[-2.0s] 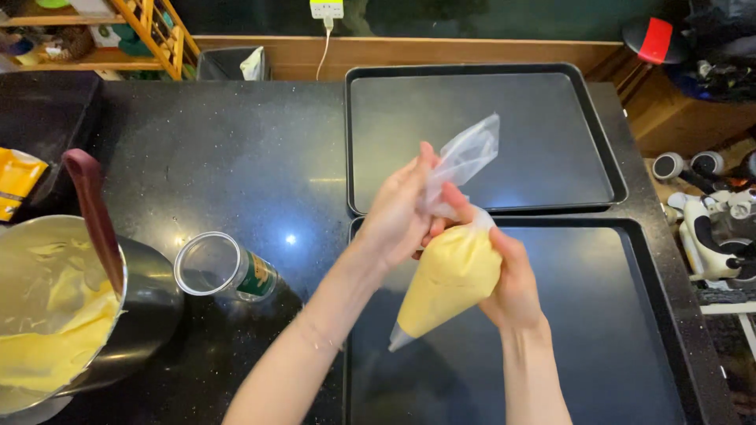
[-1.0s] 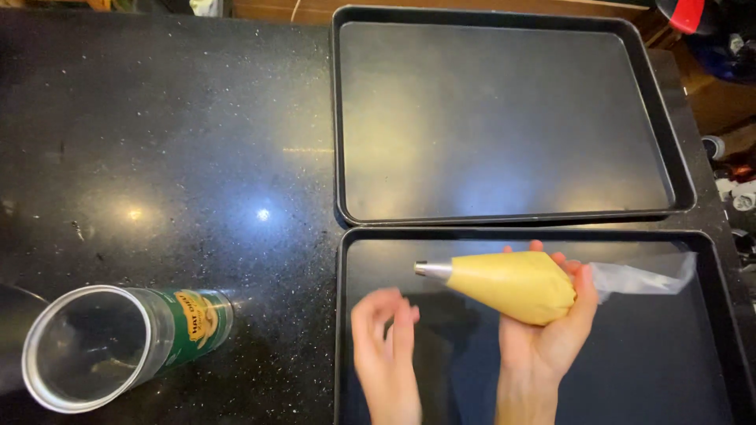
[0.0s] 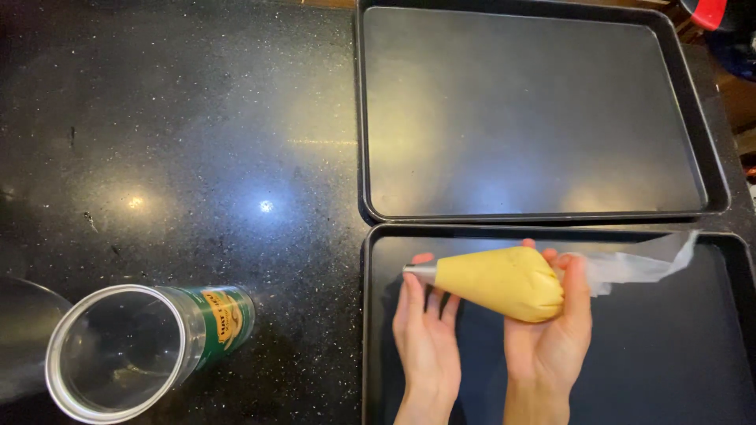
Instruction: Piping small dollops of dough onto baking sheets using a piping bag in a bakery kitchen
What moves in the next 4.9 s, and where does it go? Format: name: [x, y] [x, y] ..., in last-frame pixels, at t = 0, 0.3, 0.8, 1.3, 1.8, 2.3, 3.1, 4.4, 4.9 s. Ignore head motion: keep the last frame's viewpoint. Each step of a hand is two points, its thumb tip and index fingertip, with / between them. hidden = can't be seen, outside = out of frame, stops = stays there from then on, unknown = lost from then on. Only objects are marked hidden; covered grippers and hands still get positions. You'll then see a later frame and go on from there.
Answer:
piping bag filled with yellow dough: [510, 281] [479, 267] [455, 264] [451, 263] [450, 263] [451, 261] [484, 255] [515, 268] [515, 261]
left hand: [410, 279]/[428, 261] [439, 278]/[474, 257] [423, 277]/[462, 257] [420, 277]/[463, 259] [418, 276]/[459, 258] [416, 274]/[459, 254] [448, 284]/[459, 250] [474, 277]/[504, 267] [473, 273]/[500, 259]
right hand: [577, 264]/[563, 266] [530, 249]/[508, 273] [486, 244]/[471, 271] [493, 235]/[471, 271] [497, 236]/[471, 271] [504, 235]/[478, 267] [561, 232]/[529, 247] [586, 244]/[554, 275] [595, 236]/[562, 262]

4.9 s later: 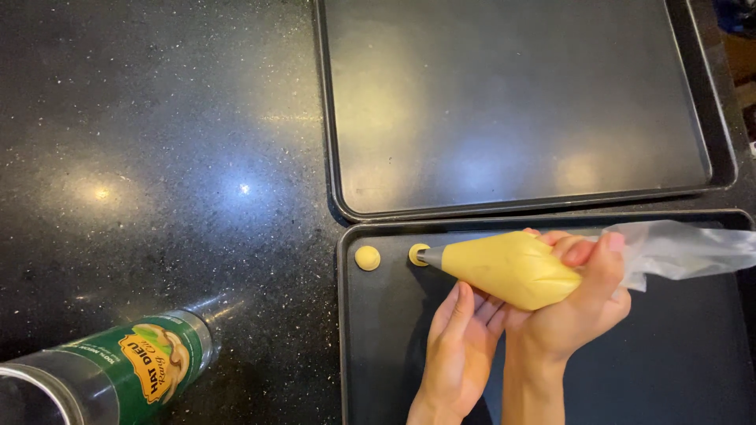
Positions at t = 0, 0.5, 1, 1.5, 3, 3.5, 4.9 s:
piping bag filled with yellow dough: [515, 268] [525, 267] [597, 265] [573, 268] [592, 258] [645, 262] [653, 254]
left hand: [465, 282]/[495, 261] [486, 293]/[503, 258] [544, 280]/[562, 262] [528, 279]/[556, 259] [551, 284]/[558, 256] [588, 278]/[613, 263] [610, 274]/[620, 251]
right hand: [615, 241]/[573, 272] [632, 248]/[585, 267] [706, 246]/[665, 274] [663, 243]/[628, 281] [702, 235]/[658, 260] outside/[713, 269] outside/[727, 255]

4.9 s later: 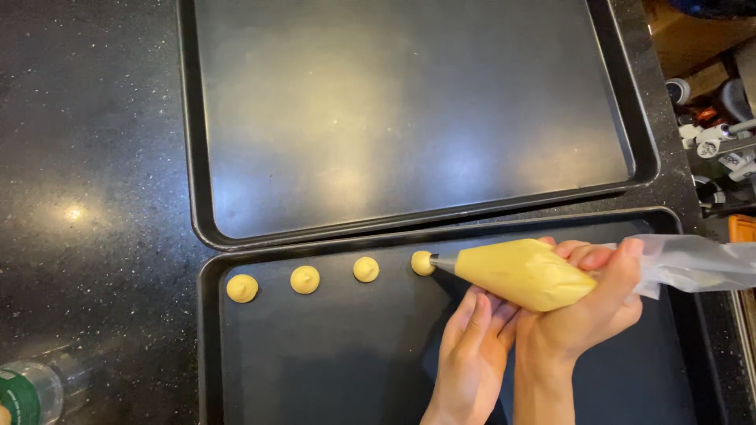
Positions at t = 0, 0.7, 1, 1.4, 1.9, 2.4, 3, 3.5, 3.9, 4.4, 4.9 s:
piping bag filled with yellow dough: [526, 273] [580, 271] [588, 278] [591, 279] [615, 267] [658, 268] [648, 268] [652, 267] [671, 255] [724, 260] [699, 262]
left hand: [484, 296]/[506, 266] [536, 287]/[565, 273] [542, 292]/[567, 279] [544, 296]/[564, 282] [556, 285]/[575, 259] [597, 283]/[605, 262] [597, 278]/[617, 266] [599, 276]/[621, 266] [621, 268]/[632, 255] [658, 268]/[671, 259] [647, 269]/[667, 263]
right hand: [637, 248]/[591, 274] [691, 244]/[644, 281] [703, 249]/[655, 290] [709, 251]/[661, 294] [747, 238]/[692, 265] outside/[745, 269] outside/[722, 281] outside/[731, 278] outside/[749, 254] outside outside

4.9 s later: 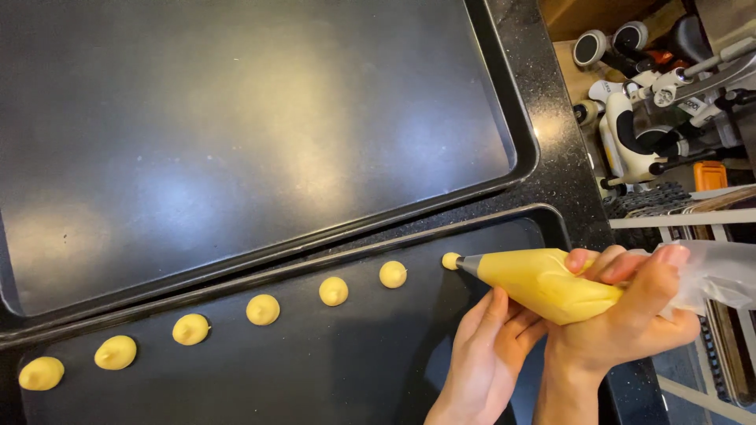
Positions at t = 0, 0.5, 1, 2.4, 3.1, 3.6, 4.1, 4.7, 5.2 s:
piping bag filled with yellow dough: [546, 282] [550, 284] [562, 274] [616, 273] [626, 268] [691, 335] outside outside outside
left hand: [498, 292]/[527, 278] [502, 293]/[528, 279] [520, 287]/[539, 265] [579, 283]/[597, 268] [585, 279]/[601, 261] [630, 349]/[631, 303] outside/[222, 411] outside outside
right hand: [678, 251]/[621, 290] [688, 252]/[624, 289] [712, 245]/[644, 271] outside/[705, 274] outside/[710, 267] outside outside outside outside

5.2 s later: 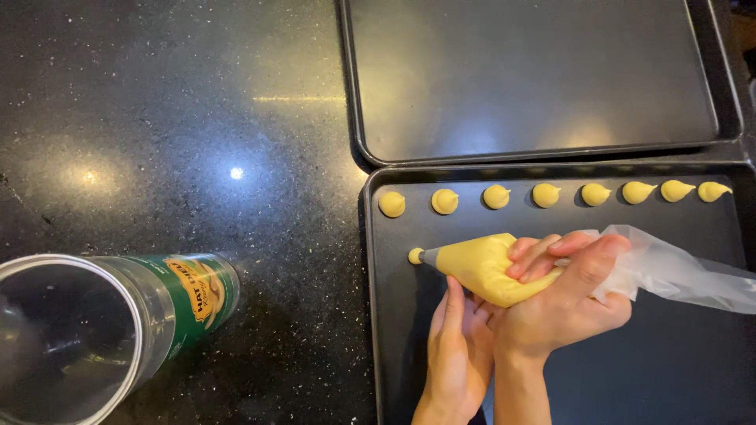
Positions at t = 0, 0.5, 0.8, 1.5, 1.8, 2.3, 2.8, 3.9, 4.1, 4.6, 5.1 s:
piping bag filled with yellow dough: [490, 268] [487, 268] [489, 266] [493, 256] [494, 263] [490, 256] [495, 246] [564, 267] [559, 267] [569, 269] [568, 263]
left hand: [449, 280]/[488, 259] [448, 281]/[484, 258] [448, 281]/[482, 258] [454, 282]/[482, 252] [451, 284]/[481, 260] [449, 284]/[479, 260] [464, 286]/[495, 260] [520, 274]/[554, 258] [516, 276]/[548, 260] [523, 277]/[558, 262] [521, 277]/[551, 258]
right hand: [620, 241]/[552, 259] [621, 241]/[550, 257] [630, 237]/[554, 253] [638, 232]/[562, 236] [636, 237]/[556, 244] [622, 211]/[550, 230] [623, 200]/[555, 219] [732, 264]/[648, 255] [716, 259]/[635, 254] [742, 258]/[644, 259] [739, 246]/[652, 241]

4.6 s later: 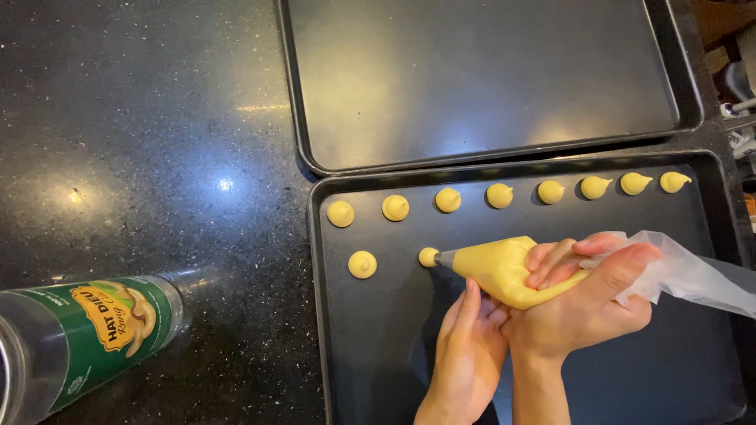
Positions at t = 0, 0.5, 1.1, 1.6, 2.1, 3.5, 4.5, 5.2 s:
piping bag filled with yellow dough: [508, 270] [505, 265] [521, 262] [564, 263] [573, 266] outside outside [624, 249]
left hand: [469, 280]/[506, 262] [465, 280]/[497, 259] [483, 285]/[507, 263] [522, 272]/[553, 260] [528, 275]/[561, 261] unknown
right hand: [656, 254]/[573, 258] [654, 242]/[580, 239] [681, 255]/[607, 240] [730, 252]/[645, 243] [738, 252]/[640, 254] outside outside [682, 222]/[651, 248]

